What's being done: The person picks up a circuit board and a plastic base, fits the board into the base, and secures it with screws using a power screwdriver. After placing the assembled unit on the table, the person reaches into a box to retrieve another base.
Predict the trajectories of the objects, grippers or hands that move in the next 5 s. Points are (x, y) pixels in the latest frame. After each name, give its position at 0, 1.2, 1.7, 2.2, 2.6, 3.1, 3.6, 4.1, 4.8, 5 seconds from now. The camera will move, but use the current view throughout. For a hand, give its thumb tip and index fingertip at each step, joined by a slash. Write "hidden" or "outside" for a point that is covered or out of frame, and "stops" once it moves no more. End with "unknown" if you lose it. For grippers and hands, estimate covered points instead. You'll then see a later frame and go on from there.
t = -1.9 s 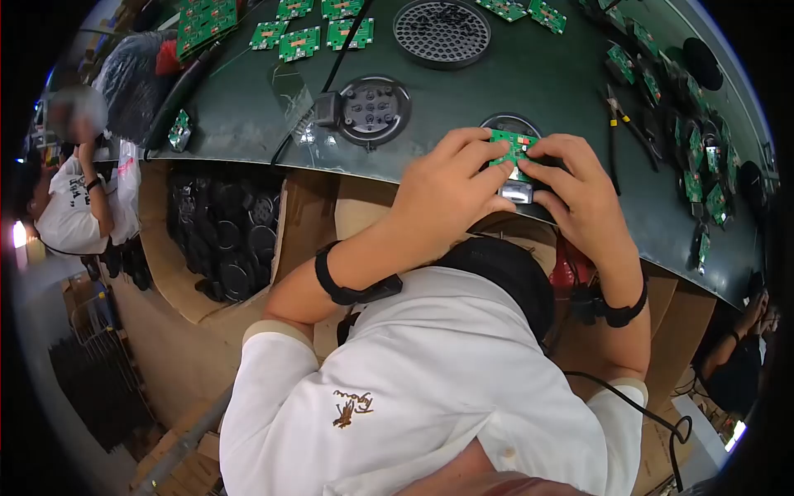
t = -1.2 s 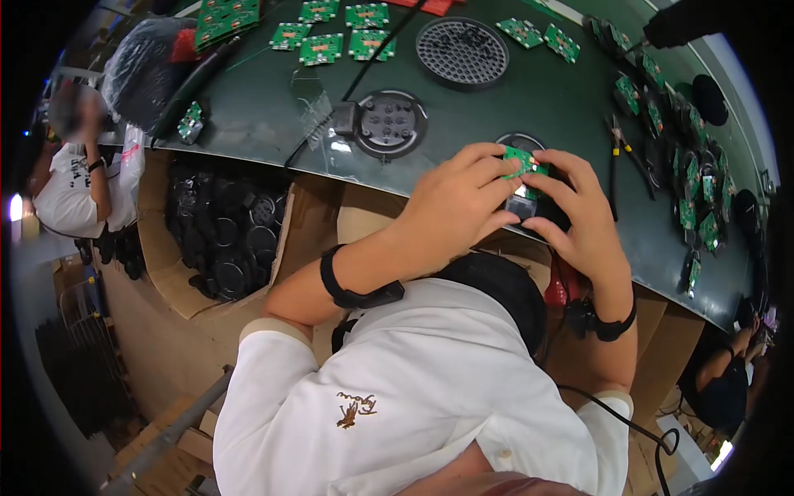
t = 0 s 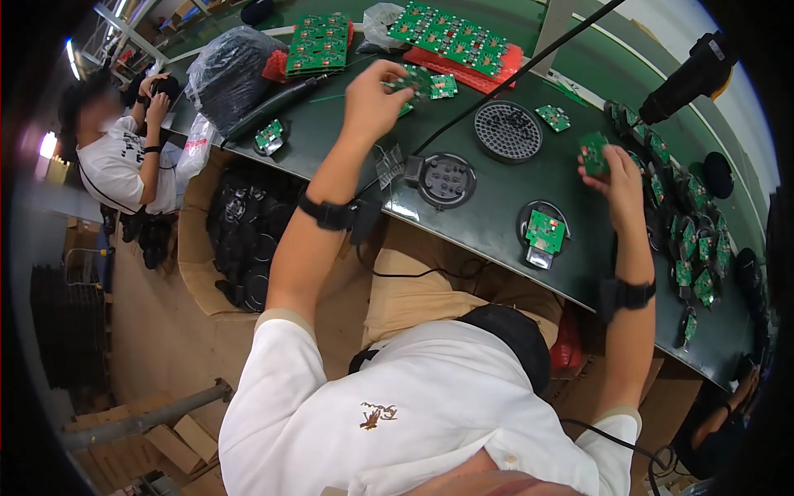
round black plastic base: (443, 179) (443, 179) (460, 197) (517, 201) (525, 198) (517, 197) (497, 185) (504, 181) (506, 197) (505, 200)
green circuit board: (408, 86) (533, 192) (558, 197) (538, 203) (539, 207) (525, 206) (521, 182) (500, 190) (504, 191) hidden
left hand: (409, 100)/(402, 80) (521, 200)/(527, 174) (447, 217)/(438, 174) (516, 229)/(506, 187) (527, 228)/(525, 178) (508, 223)/(507, 176) (489, 217)/(478, 154) (498, 230)/(482, 149) (496, 225)/(499, 176) (499, 216)/(496, 180)
right hand: (606, 146)/(595, 147) (540, 197)/(536, 185) (567, 196)/(560, 190) (555, 221)/(543, 195) (544, 236)/(557, 198) (523, 231)/(534, 193) (525, 188)/(534, 156) (511, 199)/(521, 174) (522, 203)/(519, 176) (514, 228)/(505, 196)

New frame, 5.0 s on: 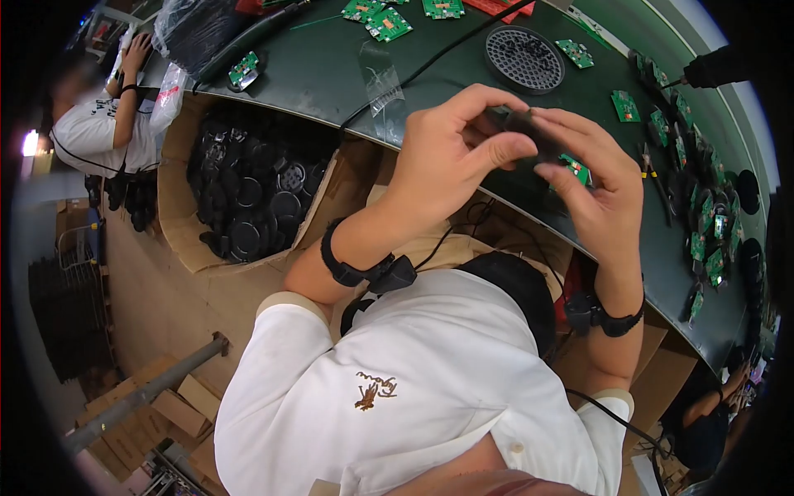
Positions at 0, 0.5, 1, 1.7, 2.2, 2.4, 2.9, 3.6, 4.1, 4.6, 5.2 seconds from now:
round black plastic base: (527, 133) (535, 142) (534, 144) (538, 144) (544, 151) (545, 155) (528, 147) (529, 156) (523, 158) (497, 127) (494, 130)
green circuit board: hidden hidden hidden hidden hidden hidden (527, 140) (521, 159) (523, 162) (503, 128) (528, 128)
left hand: (524, 151)/(521, 106) (521, 156)/(527, 115) (527, 156)/(537, 115) (526, 154)/(536, 115) (491, 141)/(534, 121) (495, 140)/(534, 125) (504, 155)/(516, 104) (525, 149)/(532, 109) (518, 144)/(523, 114) (490, 113)/(488, 88) (484, 115)/(476, 88)
right hand: (541, 167)/(535, 127) (550, 169)/(542, 128) (548, 168)/(541, 127) (550, 169)/(541, 127) (551, 176)/(546, 134) (547, 179)/(546, 136) (546, 180)/(539, 147) (545, 143)/(556, 113) (533, 135)/(539, 109) (600, 133)/(600, 119) (693, 125)/(706, 109)

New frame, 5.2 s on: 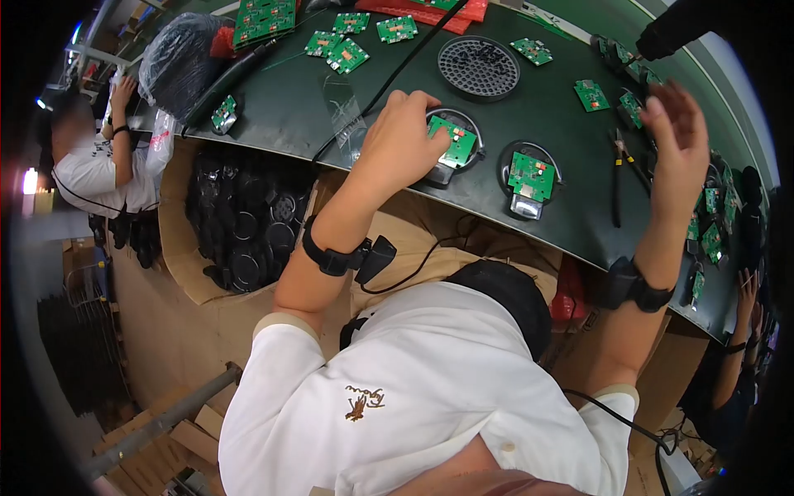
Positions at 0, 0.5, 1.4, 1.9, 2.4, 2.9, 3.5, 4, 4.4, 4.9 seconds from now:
black and orange power screwdriver: (685, 22) hidden hidden hidden hidden (732, 84) (669, 83) (662, 90) (656, 89) (635, 94)
left hand: (441, 131)/(431, 105) (459, 115)/(456, 89) (502, 65)/(496, 54) (533, 133)/(527, 124) (538, 142)/(539, 137) (535, 151)/(537, 142) (525, 162)/(539, 142) (530, 162)/(540, 145) (525, 161)/(529, 143) (524, 227)/(531, 189)

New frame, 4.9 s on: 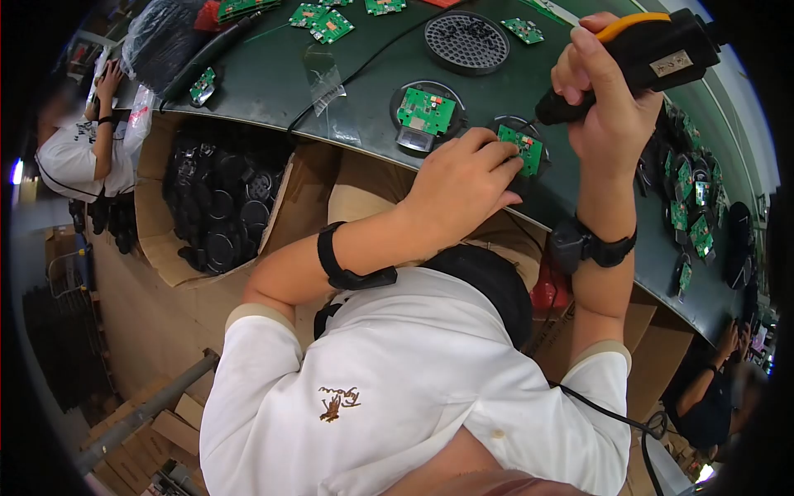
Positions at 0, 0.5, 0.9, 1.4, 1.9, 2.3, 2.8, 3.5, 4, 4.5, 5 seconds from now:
round black plastic base: (517, 150) (518, 150) (517, 150) (517, 149) (517, 151) (517, 153) (539, 125) (554, 144) (713, 236) (710, 279) hidden
green circuit board: (520, 150) (520, 150) (519, 150) (519, 149) (520, 151) (520, 151) (539, 118) hidden hidden (710, 278) hidden
round black plastic base: (426, 115) (426, 115) (426, 115) (426, 115) (426, 115) (426, 115) (426, 115) (426, 115) (470, 114) (444, 120) (449, 113)
green circuit board: (426, 112) (426, 112) (426, 112) (426, 112) (426, 112) (426, 112) (426, 112) (426, 112) (471, 112) (447, 116) (449, 111)
black and orange power screwdriver: (633, 64) (619, 61) (614, 59) (605, 52) (600, 52) (645, 43) outside stops
left hand: (510, 203)/(518, 163) (512, 198)/(517, 163) (503, 192)/(517, 161) (496, 178)/(517, 157) unknown
right hand: (583, 38)/(580, 14) (560, 30)/(570, 22) (551, 31)/(562, 23) (536, 21)/(552, 24) (519, 30)/(536, 37) (614, 10)/outside (668, 54)/(666, 37) (569, 167)/(581, 137) (711, 256)/(714, 260) (706, 287)/(713, 289) (655, 87)/(658, 69)

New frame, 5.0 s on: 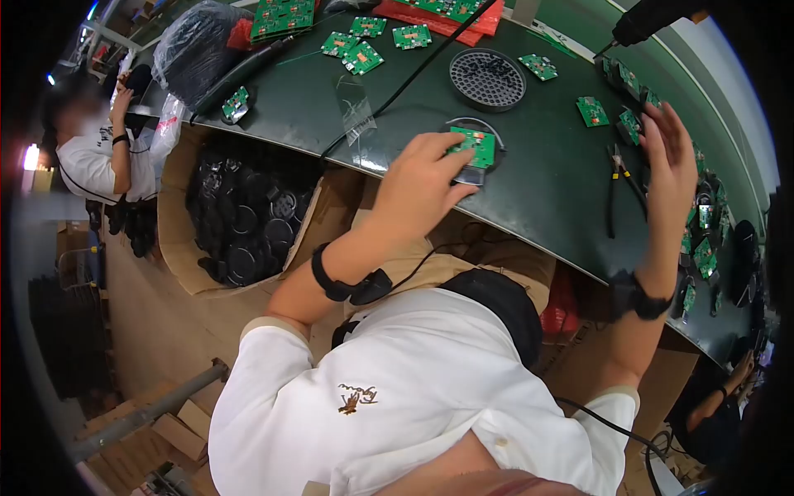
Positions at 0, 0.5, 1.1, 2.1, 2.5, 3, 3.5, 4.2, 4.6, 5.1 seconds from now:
round black plastic base: (471, 150) (499, 160) (506, 158) stops
green circuit board: (471, 148) (501, 157) (508, 156) stops
black and orange power screwdriver: (658, 15) (658, 15) (658, 15) (691, 27) (721, 66) (710, 65) (627, 60) (604, 66) (603, 70) (587, 71)
left hand: (469, 191)/(471, 153) (494, 202)/(498, 163) (498, 202)/(500, 162) (504, 73)/(501, 69) (498, 64)/(494, 65) (514, 77)/(511, 75) (497, 135)/(498, 132) (500, 149)/(500, 132) (506, 151)/(506, 131) (505, 209)/(505, 169)
right hand: (656, 122)/(660, 103) (511, 149)/(512, 138) (514, 153)/(516, 143) unknown

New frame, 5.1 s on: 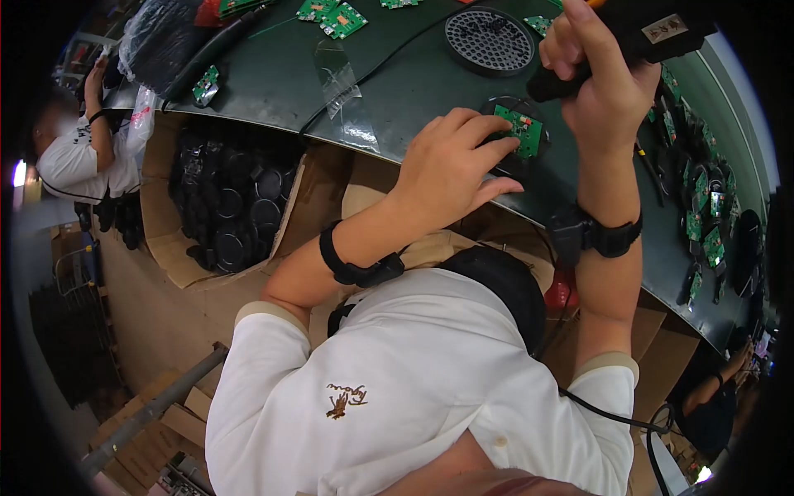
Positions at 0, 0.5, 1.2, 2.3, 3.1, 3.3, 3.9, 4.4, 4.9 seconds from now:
round black plastic base: (515, 134) (512, 133) (512, 132) (547, 109) (582, 171) (627, 206) (713, 288) hidden hidden
green circuit board: (517, 131) (516, 131) (515, 131) hidden hidden hidden (715, 288) hidden hidden
black and orange power screwdriver: (624, 40) (612, 35) (593, 24) (676, 16) stops
left hand: (513, 189)/(513, 144) (513, 181)/(511, 143) (494, 174)/(515, 140) (543, 112)/(540, 93) (563, 179)/(584, 151) (575, 190)/(603, 167) (531, 163)/(543, 157) (523, 164)/(534, 157) outside
right hand: (574, 0)/outside (564, 3)/outside outside/(542, 7) (632, 110)/(642, 82) (594, 185)/(608, 157) (642, 230)/(654, 224) (707, 299)/(709, 301) (717, 282)/(720, 277) (621, 191)/(630, 188)

